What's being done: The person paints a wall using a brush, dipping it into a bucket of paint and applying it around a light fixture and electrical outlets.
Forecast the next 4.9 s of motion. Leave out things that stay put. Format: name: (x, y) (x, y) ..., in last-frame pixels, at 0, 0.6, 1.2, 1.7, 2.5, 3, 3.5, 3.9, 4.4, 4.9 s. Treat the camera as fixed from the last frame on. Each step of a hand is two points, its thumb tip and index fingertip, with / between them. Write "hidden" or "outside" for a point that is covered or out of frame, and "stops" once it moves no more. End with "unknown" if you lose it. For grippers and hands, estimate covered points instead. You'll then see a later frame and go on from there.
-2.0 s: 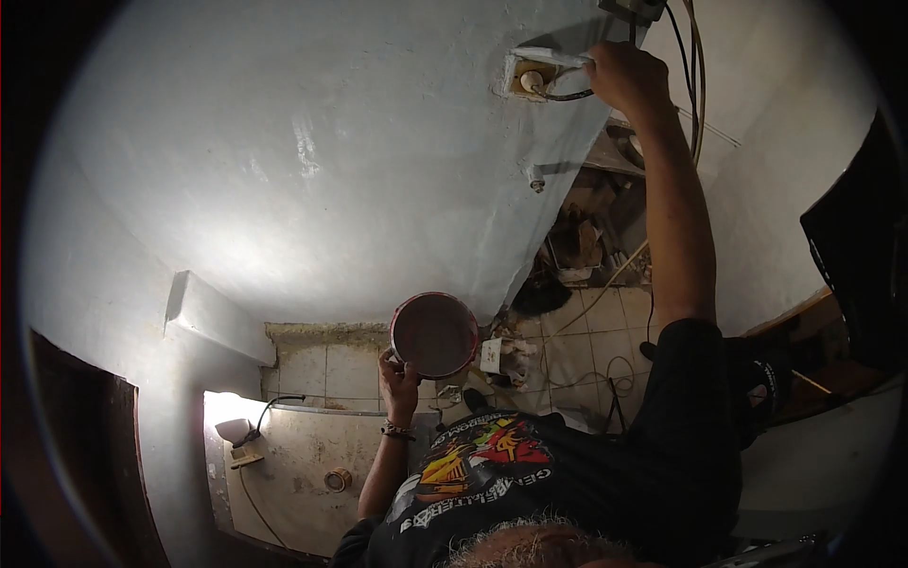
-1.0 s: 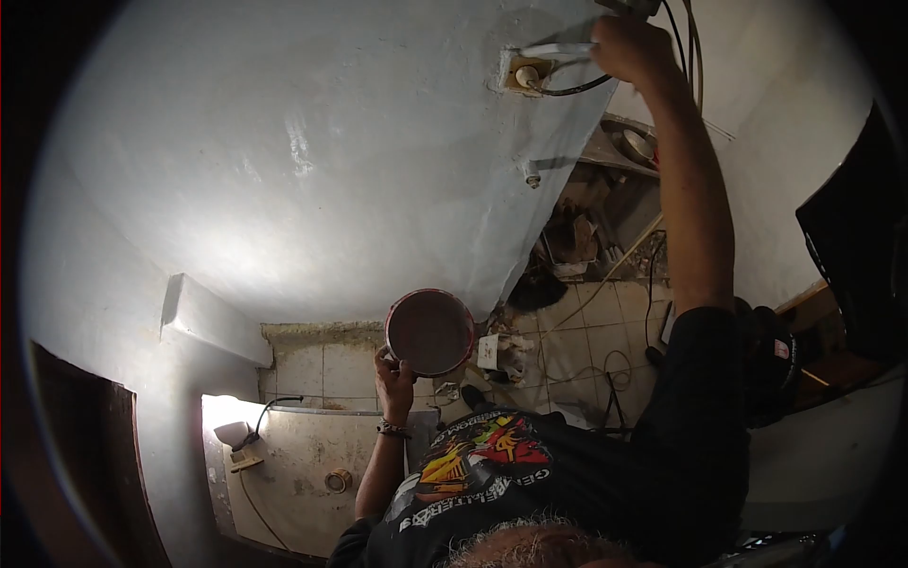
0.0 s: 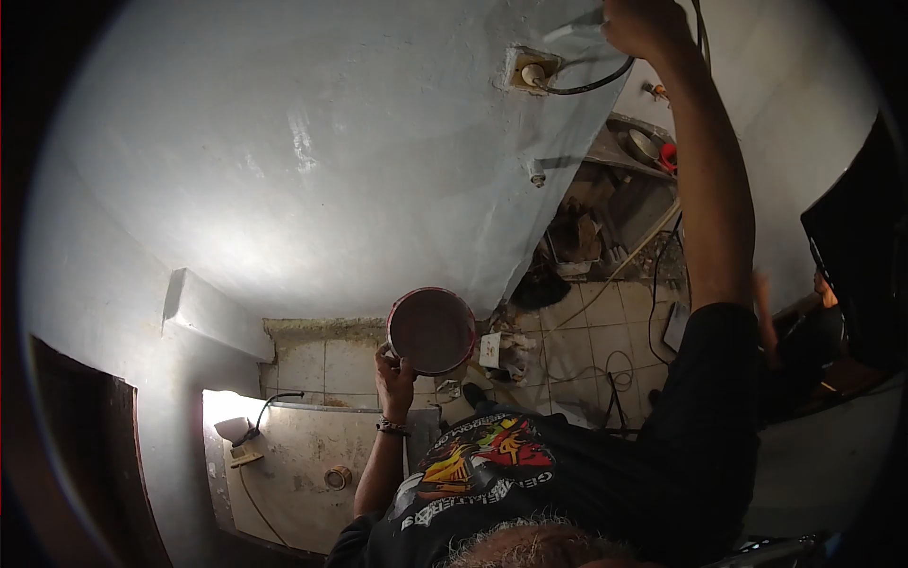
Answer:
red and white paint bucket: (431, 331) (432, 332) (431, 336) (434, 331) (439, 314) (440, 304) (469, 276) (484, 242) (505, 224) (482, 246)
flat paintbrush: (580, 28) (549, 124) (590, 114) (585, 120) (549, 154) (456, 304) (490, 278) (532, 223) (612, 138) (608, 49)
left hand: (407, 357)/(391, 345) (407, 360)/(391, 347) (407, 364)/(392, 352) (409, 357)/(393, 344) (416, 338)/(399, 326) (433, 333)/(410, 312) (443, 297)/(425, 283) (456, 264)/(438, 252) (470, 248)/(455, 234) (451, 270)/(435, 257)
right hand: (628, 28)/(634, 28) (559, 139)/(557, 145) (583, 127)/(582, 130) (578, 138)/(585, 134) (559, 190)/(549, 194) (468, 326)/(463, 314) (517, 300)/(518, 281) (550, 260)/(554, 247) (610, 175)/(620, 166) (603, 86)/(614, 78)

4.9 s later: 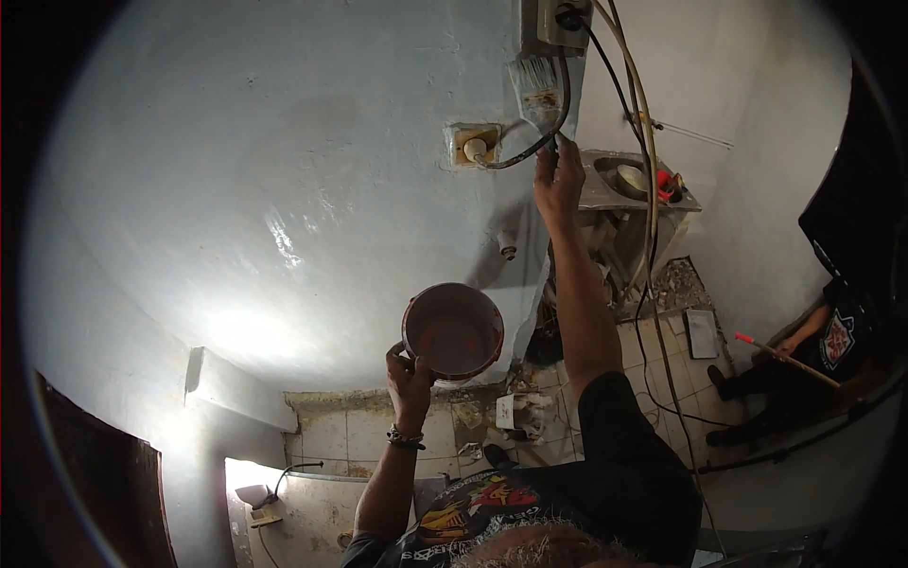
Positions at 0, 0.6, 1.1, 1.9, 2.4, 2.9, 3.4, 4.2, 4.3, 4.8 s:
red and white paint bucket: (453, 331) (450, 336) (451, 339) (450, 345) (449, 347) (450, 355) (441, 366) (435, 379) stops
flat paintbrush: (541, 104) (537, 125) (528, 102) (535, 156) (531, 168) (532, 195) (577, 110) (544, 238) (537, 200) (553, 194)
left hand: (424, 357)/(410, 345) (420, 362)/(407, 350) (421, 365)/(407, 354) (422, 367)/(409, 357) (423, 372)/(409, 362) (422, 381)/(409, 370) (414, 390)/(404, 380) (408, 405)/(397, 394) (408, 403)/(397, 392) (406, 410)/(394, 399)
right hand: (543, 148)/(554, 134) (540, 172)/(549, 159) (534, 153)/(536, 143) (536, 199)/(547, 186) (529, 206)/(538, 193) (531, 229)/(540, 217) (571, 150)/(578, 147) (544, 274)/(551, 265) (539, 243)/(548, 233) (553, 232)/(559, 226)

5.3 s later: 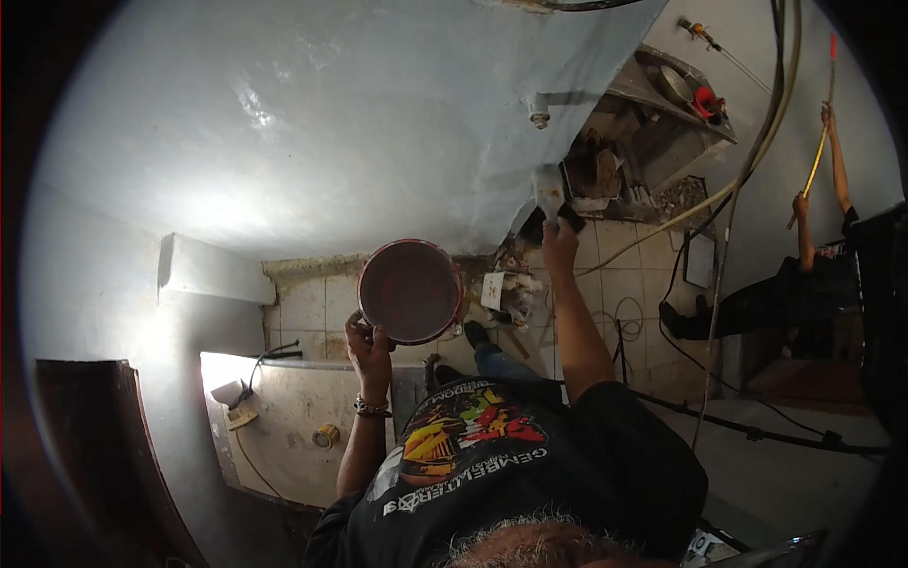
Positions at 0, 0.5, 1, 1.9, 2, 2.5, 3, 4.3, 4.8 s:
red and white paint bucket: (410, 291) (408, 319) (393, 339) (357, 351) (364, 346) (350, 334) (343, 335) (354, 298) (358, 278)
flat paintbrush: (549, 195) (527, 184) (454, 191) (354, 141) (354, 189) (328, 249) (223, 169) hidden hidden
left hand: (381, 326)/(368, 310) (386, 355)/(369, 341) (383, 377)/(366, 369) (348, 385)/(334, 374) (355, 384)/(340, 372) (342, 367)/(327, 358) (336, 368)/(321, 361) (339, 331)/(326, 324) (342, 316)/(326, 308)
right hand: (550, 219)/(557, 218) (524, 209)/(533, 203) (468, 225)/(469, 226) (379, 222)/(370, 201) (383, 245)/(375, 240) (368, 287)/(358, 256) (252, 185)/(250, 173) unknown

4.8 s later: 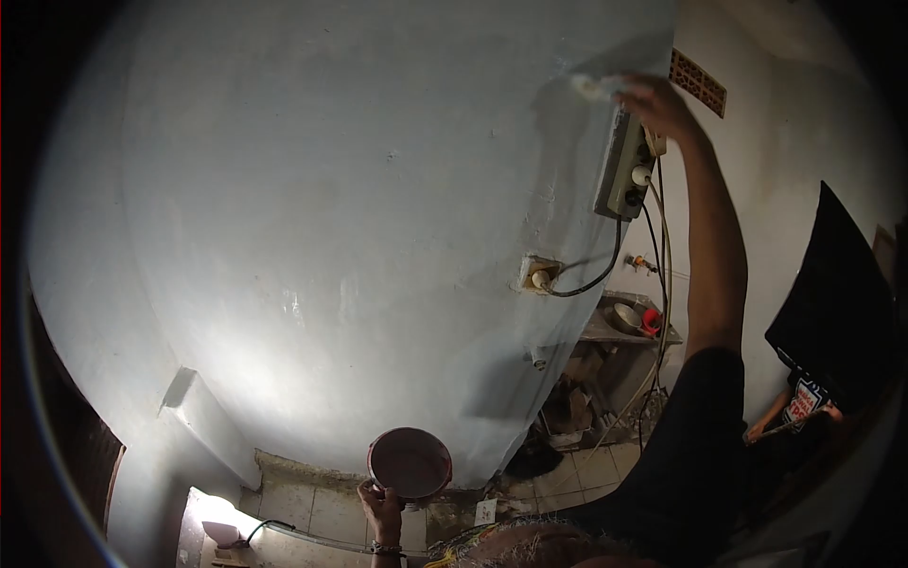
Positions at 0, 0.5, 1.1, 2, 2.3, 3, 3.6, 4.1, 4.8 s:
red and white paint bucket: (410, 464) (416, 457) (434, 439) (409, 441) (407, 442) (413, 434) (404, 436) stops
flat paintbrush: (600, 88) (652, 81) (667, 84) (645, 37) (656, 38) (645, 41) (732, 101) (713, 117) (765, 165)
left hand: (392, 490)/(377, 483) (399, 481)/(384, 474) (414, 460)/(399, 453) (390, 465)/(377, 459) (391, 465)/(377, 460) (395, 457)/(382, 451) (387, 458)/(373, 452) (388, 454)/(373, 449) (387, 452)/(374, 444)
right hand: (614, 98)/(609, 84) (663, 94)/(660, 73) (692, 92)/(688, 84) (684, 60)/(678, 50) (683, 57)/(680, 52) (653, 50)/(650, 38) (658, 68)/(648, 57) (652, 105)/(633, 93) (700, 124)/(701, 121)

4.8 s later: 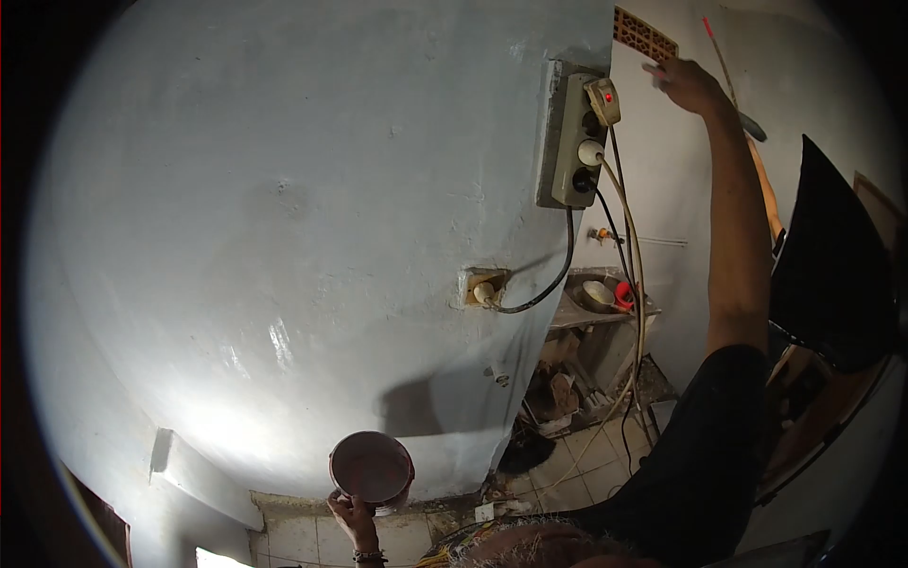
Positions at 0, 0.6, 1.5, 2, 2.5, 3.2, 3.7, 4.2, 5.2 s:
red and white paint bucket: (372, 470) (366, 474) (375, 468) (379, 460) (383, 474) (383, 472) (388, 506) (411, 564) (411, 562)
flat paintbrush: (746, 124) (655, 60) (621, 236) (691, 111) (656, 191) (656, 114) (625, 236) (788, 245) (576, 261)
left hand: (357, 496)/(343, 490) (350, 501)/(338, 494) (355, 493)/(340, 487) (358, 486)/(344, 481) (365, 504)/(349, 498) (365, 504)/(350, 500) (369, 545)/(356, 539) outside outside
right hand: (660, 80)/(660, 76) (648, 72)/(649, 62) (646, 237)/(635, 238) (714, 123)/(705, 114) (673, 192)/(665, 196) (674, 123)/(672, 115) (644, 237)/(638, 235) (790, 198)/(775, 173) (584, 294)/(582, 286)

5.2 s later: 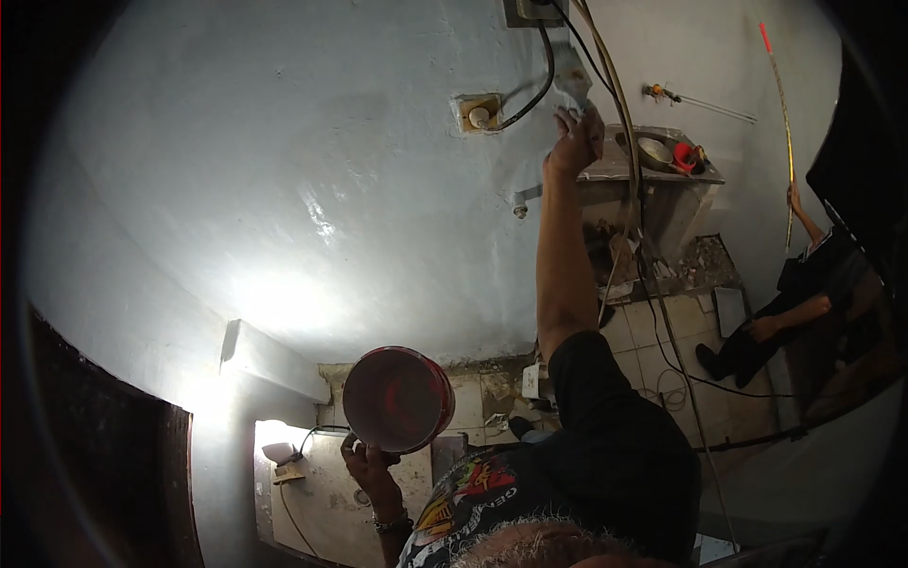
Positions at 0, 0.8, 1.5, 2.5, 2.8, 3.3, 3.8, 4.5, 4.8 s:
red and white paint bucket: (399, 399) (418, 367) (459, 344) (506, 263) (498, 282) (450, 332) (431, 353) (420, 378) (418, 417)
flat paintbrush: (573, 80) (510, 248) (459, 342) (554, 224) (587, 132) (588, 92) (578, 78) (567, 209) (561, 230)
left hand: (371, 441)/(361, 432) (392, 403)/(376, 389) (444, 374)/(420, 359) (471, 285)/(459, 276) (463, 307)/(450, 295) (417, 364)/(408, 355) (404, 386)/(392, 377) (395, 415)/(383, 404) (394, 454)/(381, 443)
right hand: (585, 114)/(587, 108) (541, 271)/(534, 267) (457, 336)/(468, 342) (597, 254)/(588, 246) (594, 176)/(595, 162) (601, 129)/(599, 120) (591, 105)/(588, 97) (575, 233)/(573, 228) (579, 245)/(578, 242)

